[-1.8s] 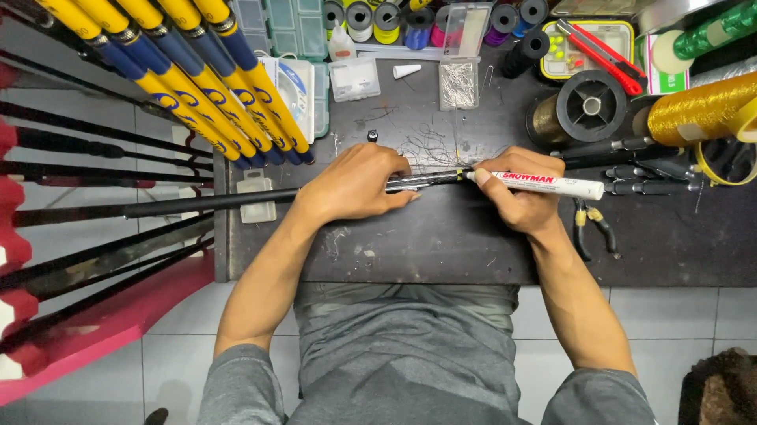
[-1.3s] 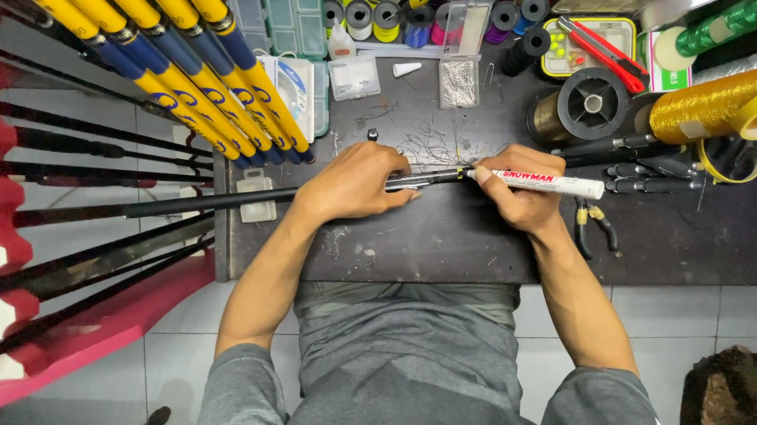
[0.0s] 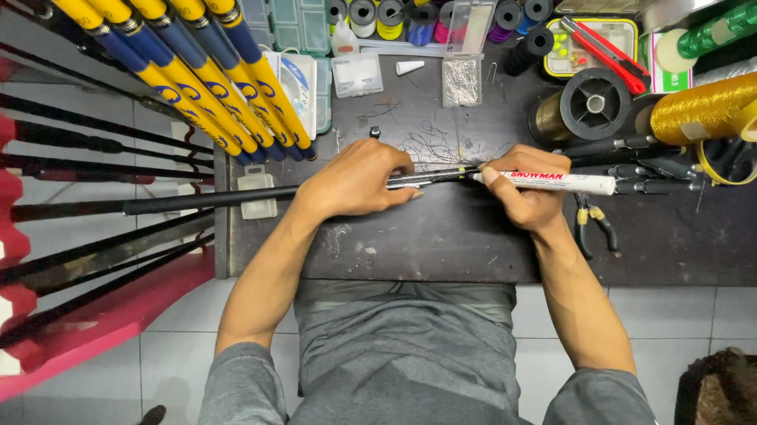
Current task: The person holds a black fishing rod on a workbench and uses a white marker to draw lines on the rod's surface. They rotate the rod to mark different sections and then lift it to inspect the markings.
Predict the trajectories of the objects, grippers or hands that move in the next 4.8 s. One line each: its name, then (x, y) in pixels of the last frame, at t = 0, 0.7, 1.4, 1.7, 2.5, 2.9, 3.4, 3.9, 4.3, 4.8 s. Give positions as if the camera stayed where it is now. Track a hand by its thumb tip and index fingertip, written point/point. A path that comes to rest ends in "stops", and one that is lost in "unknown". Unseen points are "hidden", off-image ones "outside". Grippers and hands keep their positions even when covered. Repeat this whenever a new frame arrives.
left hand: (407, 193)/(407, 179) (410, 189)/(410, 180) (412, 187)/(413, 180) (412, 186)/(413, 179) (412, 183)/(413, 178) (412, 182)/(414, 178) (415, 181)/(415, 179) (416, 180)/(414, 178) (413, 187)/(413, 177) (412, 187)/(412, 181)

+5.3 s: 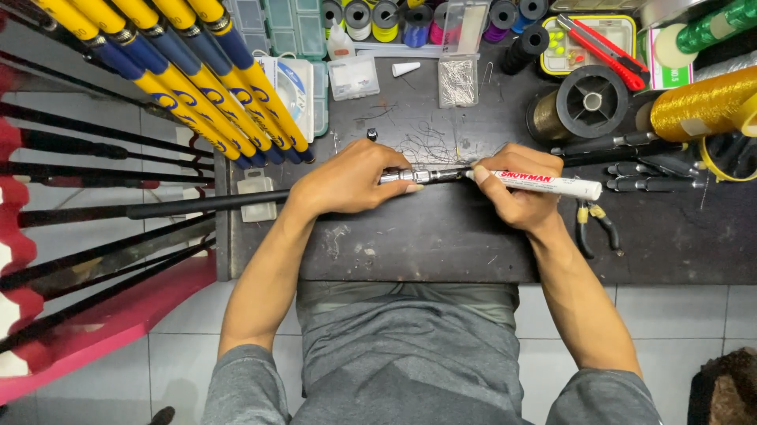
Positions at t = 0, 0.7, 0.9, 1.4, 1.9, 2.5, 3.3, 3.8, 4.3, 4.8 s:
left hand: (411, 186)/(412, 179) (411, 187)/(411, 175) (410, 183)/(410, 174) (411, 178)/(414, 171) (408, 178)/(414, 174) (408, 176)/(412, 168) (411, 170)/(415, 170) (403, 183)/(409, 168) stops

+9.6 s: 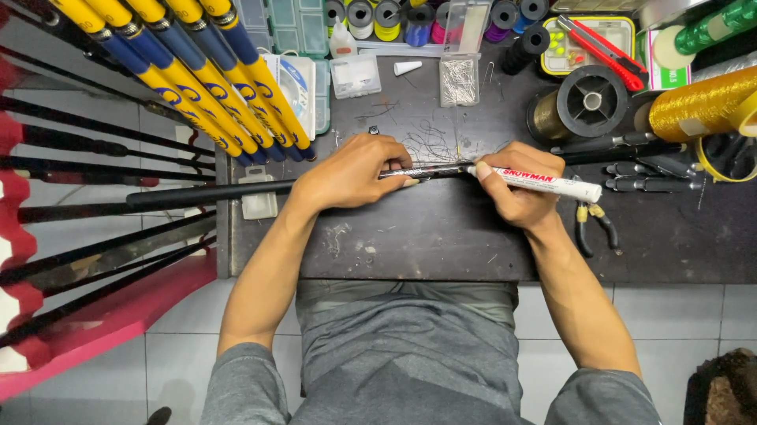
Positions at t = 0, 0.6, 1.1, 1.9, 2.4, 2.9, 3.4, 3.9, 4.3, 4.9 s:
white Snowman marker: (533, 181) (537, 180) (537, 180) (539, 179) (533, 179) (533, 182) (560, 183) (570, 183) (584, 198) (606, 265)
right hand: (475, 162)/(478, 171) (477, 162)/(480, 173) (477, 161)/(481, 172) (480, 159)/(482, 170) (476, 160)/(479, 170) (473, 166)/(478, 176) (507, 155)/(503, 149) (524, 148)/(522, 138) (545, 155)/(544, 139) (587, 228)/(590, 205)

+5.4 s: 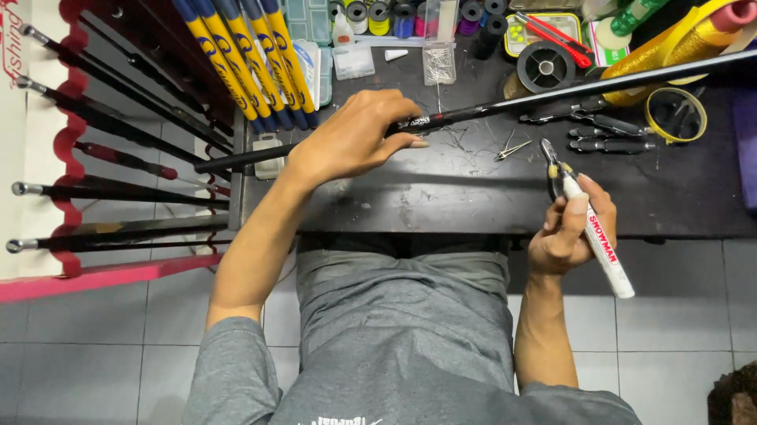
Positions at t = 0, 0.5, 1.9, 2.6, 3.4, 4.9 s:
black fishing rod: (384, 129) (378, 67) (331, 83) (364, 139) (371, 120) (398, 87)
white Snowman marker: (596, 234) (573, 248) (567, 136) (567, 112) (596, 91) (538, 65)
left hand: (417, 141)/(419, 120) (482, 35)/(377, 64) (321, 85)/(334, 35) (426, 170)/(406, 122) (409, 123)/(391, 111) (423, 25)/(435, 30)
right hand: (584, 199)/(584, 181) (557, 217)/(556, 196) (522, 141)/(554, 94) (525, 128)/(544, 85) (551, 104)/(576, 60) (498, 67)/(506, 35)

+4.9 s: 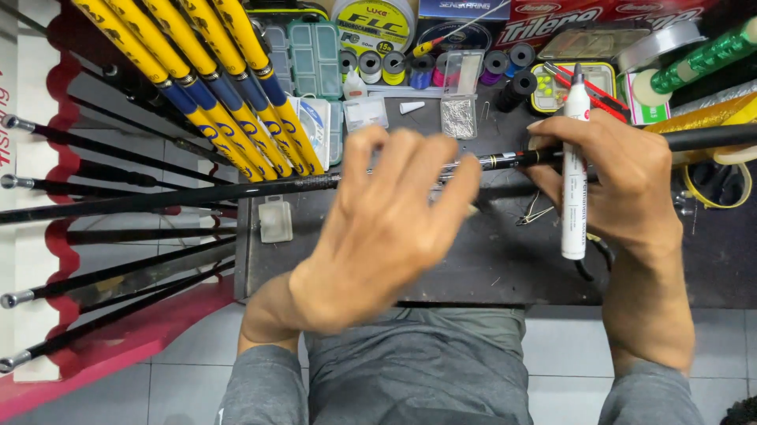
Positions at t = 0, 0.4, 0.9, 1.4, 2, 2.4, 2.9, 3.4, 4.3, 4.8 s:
black fishing rod: (414, 172) (418, 160) (434, 126) (427, 98) (427, 98) (421, 101) (417, 112) stops
white Snowman marker: (575, 165) (622, 151) (694, 119) (712, 99) (739, 106) (726, 140) (692, 174) (681, 163) (670, 177) (664, 170)
left hand: (451, 165)/(464, 166) (544, 317)/(523, 306) (437, 97)/(458, 97) (452, 42)/(456, 83) (457, 51)/(465, 91) (441, 60)/(451, 94) (438, 77)/(446, 98) (450, 84)/(455, 97) stops
right hand: (527, 157)/(539, 130) (557, 138)/(588, 109) (598, 113)/(656, 65) (591, 103)/(667, 15) outside/(688, 7) (684, 107)/(720, 39) (630, 174)/(610, 130) (626, 146)/(614, 110) (609, 146)/(591, 116) (607, 131)/(591, 116)

